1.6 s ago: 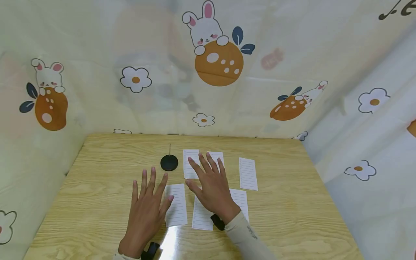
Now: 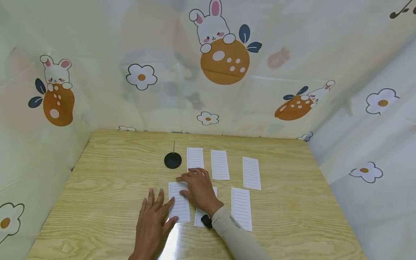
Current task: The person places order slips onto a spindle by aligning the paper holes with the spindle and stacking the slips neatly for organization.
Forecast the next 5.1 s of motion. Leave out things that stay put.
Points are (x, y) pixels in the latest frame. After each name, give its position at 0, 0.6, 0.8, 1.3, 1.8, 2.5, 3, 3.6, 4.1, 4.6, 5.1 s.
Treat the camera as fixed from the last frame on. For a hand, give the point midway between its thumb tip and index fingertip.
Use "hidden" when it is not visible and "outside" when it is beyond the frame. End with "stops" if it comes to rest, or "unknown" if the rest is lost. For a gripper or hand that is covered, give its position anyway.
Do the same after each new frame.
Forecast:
white lined paper slip: (179, 202) (179, 202) (179, 202) (179, 203) (179, 205) (178, 202) (177, 197) (173, 188) (170, 182) stops
left hand: (185, 206) (184, 207) (184, 207) (183, 207) (182, 208) (179, 207) (176, 203) (172, 199) (166, 195) (162, 189) (159, 186)
right hand: (186, 184) (186, 184) (186, 184) (187, 185) (190, 185) (192, 183) (194, 178) (194, 172) stops

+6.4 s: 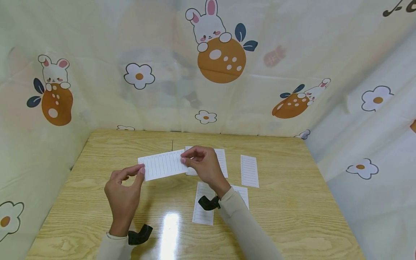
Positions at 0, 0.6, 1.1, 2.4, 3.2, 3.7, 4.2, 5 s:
white lined paper slip: (163, 165) (161, 158) (160, 152) (160, 145) stops
left hand: (152, 167) (149, 159) (149, 152) (150, 145) (151, 145) (150, 143) (150, 144) (151, 146)
right hand: (189, 158) (187, 152) (186, 147) (185, 140) stops

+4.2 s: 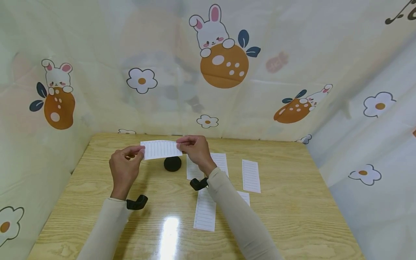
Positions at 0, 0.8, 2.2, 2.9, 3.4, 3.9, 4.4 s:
white lined paper slip: (162, 149) (161, 150) (162, 153) (162, 158) (163, 161) (163, 165) (163, 166)
left hand: (151, 148) (152, 150) (154, 153) (155, 157) (156, 160) (156, 163) (157, 164)
right hand: (185, 144) (185, 145) (186, 149) (186, 153) (185, 157) (185, 160) (185, 161)

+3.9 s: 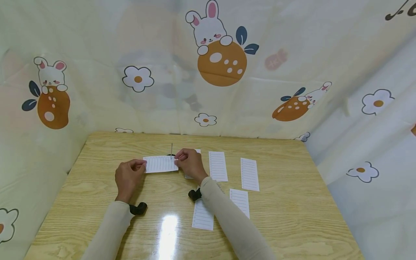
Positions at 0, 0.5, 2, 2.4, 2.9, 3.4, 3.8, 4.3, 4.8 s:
left hand: (154, 162) (155, 163) (154, 164) (155, 166) (162, 169) (174, 176) (182, 183) (191, 192) (198, 201)
right hand: (183, 159) (183, 160) (182, 162) (184, 162) (187, 164) (194, 169) (202, 174) (208, 180) (209, 185)

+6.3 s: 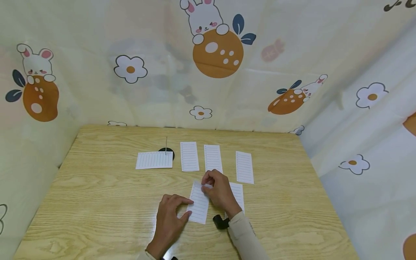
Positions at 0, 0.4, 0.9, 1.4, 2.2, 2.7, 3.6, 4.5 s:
white lined paper slip: (198, 202) (200, 203) (201, 201) (200, 197) (195, 191) (190, 186) (182, 183) (173, 175)
left hand: (200, 205) (200, 205) (199, 204) (197, 203) (192, 198) (186, 196) (174, 188) (164, 177)
right hand: (209, 184) (211, 185) (214, 183) (216, 180) (215, 177) (211, 177) (204, 174) (196, 167)

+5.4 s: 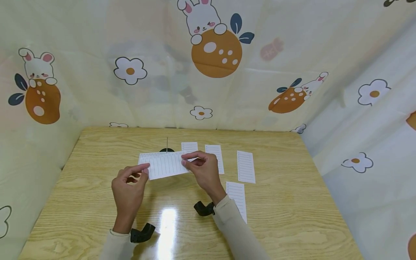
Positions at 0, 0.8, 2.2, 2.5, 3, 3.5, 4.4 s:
white lined paper slip: (166, 165) (161, 155) (154, 142) (154, 141) (154, 141) (154, 141) (155, 147)
left hand: (156, 166) (150, 156) (145, 143) (145, 141) (146, 142) (146, 142) (147, 147)
right hand: (190, 159) (186, 150) (179, 137) (178, 136) (178, 137) (178, 137) (178, 143)

